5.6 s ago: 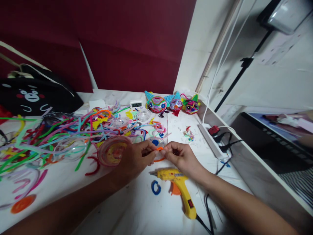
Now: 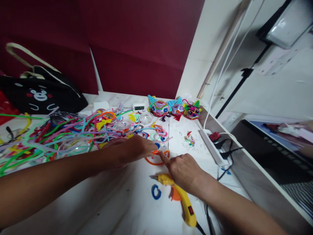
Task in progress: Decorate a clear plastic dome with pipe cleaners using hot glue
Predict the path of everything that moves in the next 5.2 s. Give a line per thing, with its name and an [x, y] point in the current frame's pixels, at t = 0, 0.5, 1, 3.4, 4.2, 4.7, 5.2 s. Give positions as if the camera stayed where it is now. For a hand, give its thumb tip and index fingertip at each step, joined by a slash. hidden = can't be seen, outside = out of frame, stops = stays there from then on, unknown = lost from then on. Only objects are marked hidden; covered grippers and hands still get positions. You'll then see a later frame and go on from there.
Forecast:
short orange pipe cleaner: [156, 152] [156, 152] [156, 152] [179, 131] [184, 127] [180, 130] [179, 131]
left hand: [154, 153]/[153, 154] [152, 151]/[150, 153] [151, 151]/[148, 154] [146, 133]/[149, 131] [160, 125]/[161, 126] [144, 135]/[147, 135] [144, 130]/[145, 131]
right hand: [172, 166]/[161, 152] [171, 166]/[160, 153] [171, 166]/[160, 153] [187, 138]/[181, 138] [191, 135]/[185, 134] [187, 137]/[183, 136] [186, 137]/[181, 137]

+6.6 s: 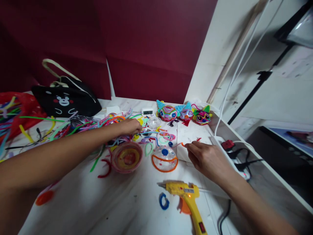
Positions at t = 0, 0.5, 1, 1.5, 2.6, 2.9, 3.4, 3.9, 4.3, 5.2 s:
short orange pipe cleaner: [182, 144] [183, 145] [182, 146] [181, 147] [179, 149] [180, 148] [179, 149] [167, 140] hidden hidden
pink plastic bowl: [127, 157] [127, 157] [127, 157] [127, 157] [127, 157] [128, 157] [143, 130] stops
purple tassel with yellow tag: hidden hidden [133, 124] [110, 136] [79, 188] [82, 185] [88, 179] stops
short red pipe cleaner: hidden hidden hidden hidden hidden hidden [117, 158] [126, 151] [132, 146] [144, 138]
left hand: [137, 131]/[139, 135] [140, 134]/[141, 136] [137, 118]/[134, 120] [117, 125]/[114, 128] [104, 165]/[105, 162] [121, 157]/[121, 152] [136, 132]/[137, 130] [136, 133]/[134, 130] [134, 146]/[134, 147] [144, 135]/[139, 140]
right hand: [192, 151]/[188, 152] [192, 151]/[188, 153] [191, 152]/[188, 154] [190, 154]/[186, 154] [188, 155]/[184, 153] [189, 155]/[184, 153] [187, 155]/[184, 155] [174, 143]/[169, 142] stops

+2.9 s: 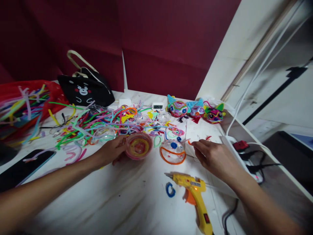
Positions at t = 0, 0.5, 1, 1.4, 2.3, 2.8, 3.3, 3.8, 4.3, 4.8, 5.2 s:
short orange pipe cleaner: [189, 142] [188, 143] [176, 134] hidden hidden hidden hidden hidden hidden hidden hidden
pink plastic bowl: [138, 146] [154, 122] stops
short red pipe cleaner: hidden [129, 146] [137, 140] [142, 136] [156, 129] [173, 131] [173, 136] [175, 133] stops
left hand: [132, 145]/[132, 141] [147, 123]/[148, 122] [146, 124]/[145, 122] [144, 137]/[143, 138] [156, 126]/[150, 131] [173, 128]/[167, 131] [177, 132]/[171, 139] [177, 135]/[173, 139] [174, 137]/[172, 140] [174, 135]/[172, 136] [173, 133]/[172, 135]
right hand: [198, 149]/[193, 148] [197, 150]/[193, 150] [183, 138]/[178, 136] [182, 135]/[177, 134] [184, 135]/[179, 134] [176, 136]/[174, 138] [175, 139]/[176, 143] [178, 137]/[176, 138] [178, 138]/[177, 139] stops

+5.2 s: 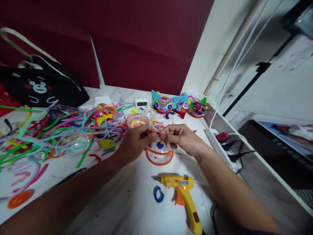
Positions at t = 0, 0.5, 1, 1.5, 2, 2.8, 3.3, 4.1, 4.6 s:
short red pipe cleaner: [159, 133] [159, 134] [159, 132] [158, 133] [158, 136] [159, 134] [157, 137] [158, 133] [159, 140]
right hand: [163, 140]/[161, 139] [163, 142]/[162, 142] [165, 138]/[161, 137] [159, 135]/[160, 138] [155, 145]/[159, 144] [161, 139]/[161, 141] [157, 142]/[160, 144] [158, 138]/[160, 142] [159, 139]/[159, 138]

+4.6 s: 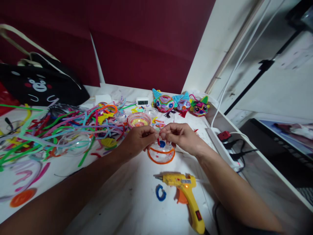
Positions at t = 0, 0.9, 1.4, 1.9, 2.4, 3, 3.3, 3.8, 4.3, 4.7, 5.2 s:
short red pipe cleaner: [161, 139] [162, 142] [161, 142] [159, 147] [161, 148] [159, 147] [160, 147] [135, 138] [111, 145] hidden hidden
short lavender pipe cleaner: hidden hidden hidden hidden hidden hidden hidden hidden hidden [113, 141] [159, 142]
left hand: [160, 135]/[157, 140] [157, 147]/[154, 152] [158, 147]/[154, 152] [155, 151]/[155, 151] [156, 151]/[156, 152] [155, 150]/[156, 152] [155, 150]/[155, 153] [131, 142]/[128, 144] [108, 148]/[108, 151] [111, 148]/[111, 150] [151, 144]/[152, 147]
right hand: [161, 137]/[161, 137] [171, 143]/[168, 145] [168, 147]/[164, 146] [167, 147]/[166, 148] [175, 138]/[173, 139] [166, 149]/[165, 148] [167, 149]/[166, 149] [164, 147]/[168, 147] [167, 146]/[169, 147] [167, 146]/[170, 146] [167, 146]/[165, 148]

